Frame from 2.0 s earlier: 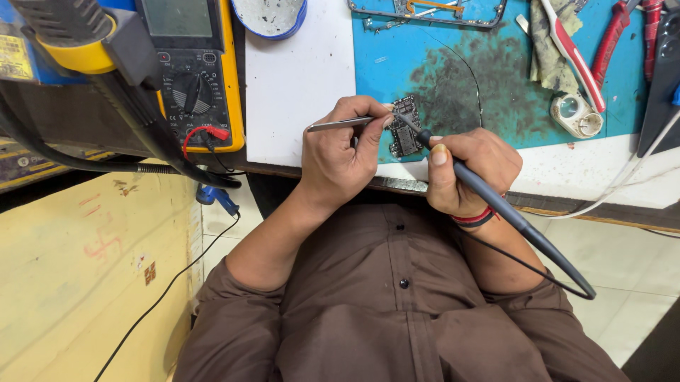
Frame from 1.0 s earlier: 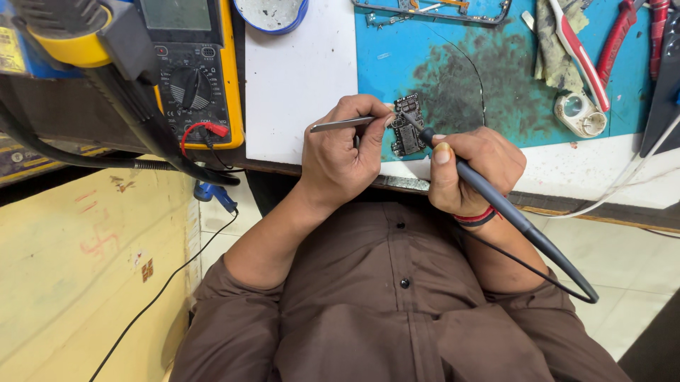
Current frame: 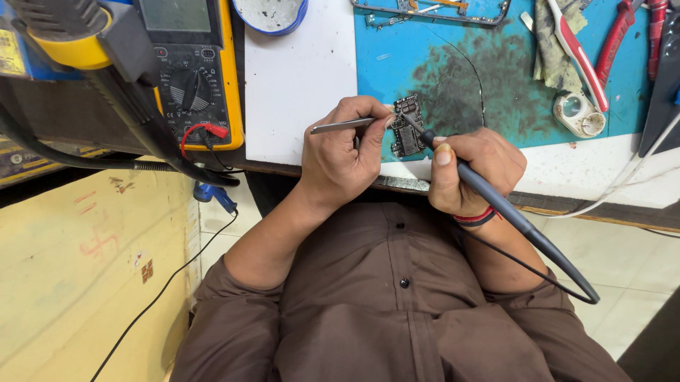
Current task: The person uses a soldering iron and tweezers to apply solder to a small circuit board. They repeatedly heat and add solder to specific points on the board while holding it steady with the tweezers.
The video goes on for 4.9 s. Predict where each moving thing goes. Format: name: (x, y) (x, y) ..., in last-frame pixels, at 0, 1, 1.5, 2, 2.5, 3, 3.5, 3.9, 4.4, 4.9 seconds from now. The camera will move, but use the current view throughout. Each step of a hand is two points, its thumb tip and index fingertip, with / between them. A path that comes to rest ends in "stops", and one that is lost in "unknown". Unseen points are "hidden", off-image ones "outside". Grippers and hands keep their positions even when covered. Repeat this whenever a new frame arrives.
grey soldering iron: (492, 196) (488, 196) (491, 195) (487, 196) (491, 195) (490, 196) (492, 195) (491, 195) (453, 151) (437, 130)
metal tweezers: (353, 123) (352, 123) (353, 125) (353, 126) (358, 128) (357, 129) (357, 128) (356, 127) (352, 115) (326, 96)
small black circuit board: (407, 125) (406, 125) (407, 126) (407, 126) (408, 126) (406, 126) (408, 126) (408, 126) (404, 119) (403, 102)
left hand: (389, 114)/(381, 110) (389, 116)/(380, 109) (389, 115)/(380, 110) (389, 117)/(380, 110) (392, 119)/(383, 112) (392, 120)/(383, 113) (392, 119)/(383, 112) (391, 118)/(382, 111) (390, 108)/(381, 101) (370, 93)/(360, 81)
right hand: (443, 140)/(449, 146) (440, 142)/(446, 145) (441, 138)/(447, 141) (439, 142)/(443, 145) (443, 139)/(448, 143) (443, 141)/(448, 145) (444, 140)/(450, 144) (446, 139)/(451, 142) (421, 142)/(436, 98) (387, 127)/(444, 82)

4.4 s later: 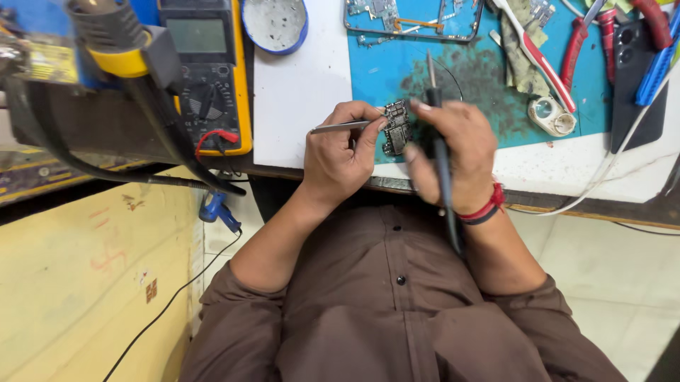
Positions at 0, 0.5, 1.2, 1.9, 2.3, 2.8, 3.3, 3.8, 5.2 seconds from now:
grey soldering iron: (441, 154) (426, 136) (460, 189) (460, 180) (466, 200) (463, 202) (463, 202) (460, 198) (489, 196)
metal tweezers: (348, 125) (324, 109) (360, 131) (356, 133) (362, 140) stops
small black circuit board: (395, 127) (394, 113) (400, 120) stops
left hand: (382, 118)/(374, 112) (364, 105)/(354, 96) (391, 123)/(385, 118) (394, 126)/(385, 119) (394, 131)/(387, 125) stops
right hand: (412, 147)/(422, 106) (381, 136)/(429, 93) (430, 156)/(442, 153) (434, 150)/(454, 144) (430, 162)/(444, 160) (427, 161)/(440, 160) (426, 161)/(438, 160) (424, 159)/(437, 157) (448, 158)/(456, 153)

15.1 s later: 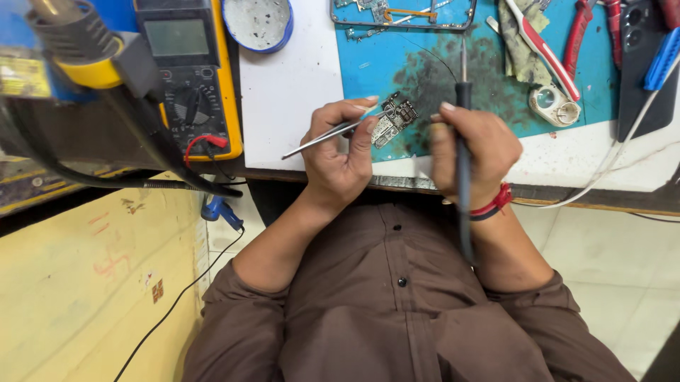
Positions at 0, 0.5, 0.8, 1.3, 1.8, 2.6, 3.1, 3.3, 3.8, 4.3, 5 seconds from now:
grey soldering iron: (463, 149) (416, 124) (419, 123) (423, 122) (457, 127) (448, 125) (484, 166) (480, 168) (479, 169) (482, 172) (483, 175)
metal tweezers: (331, 133) (279, 106) (231, 53) (237, 49) (265, 87) (335, 108) stops
small black circuit board: (391, 119) (391, 105) (392, 102) (392, 102) (391, 103) (397, 106) (397, 107) (397, 107) (394, 110) (401, 112) (401, 112)
left hand: (373, 120)/(359, 111) (319, 81)/(305, 62) (262, 31)/(261, 29) (265, 27)/(262, 16) (314, 70)/(309, 65) (376, 98)/(377, 89) (379, 100)/(378, 91) (379, 98)/(378, 90) (373, 95)/(369, 87) (372, 98)/(366, 95) (374, 100)/(367, 97)
right hand: (437, 121)/(445, 105) (385, 129)/(402, 77) (391, 128)/(404, 86) (386, 129)/(409, 87) (433, 114)/(455, 86) (426, 120)/(446, 91) (452, 133)/(458, 133) (445, 134)/(454, 134) (443, 136)/(451, 136) (444, 138)/(452, 140) (444, 141)/(451, 144)

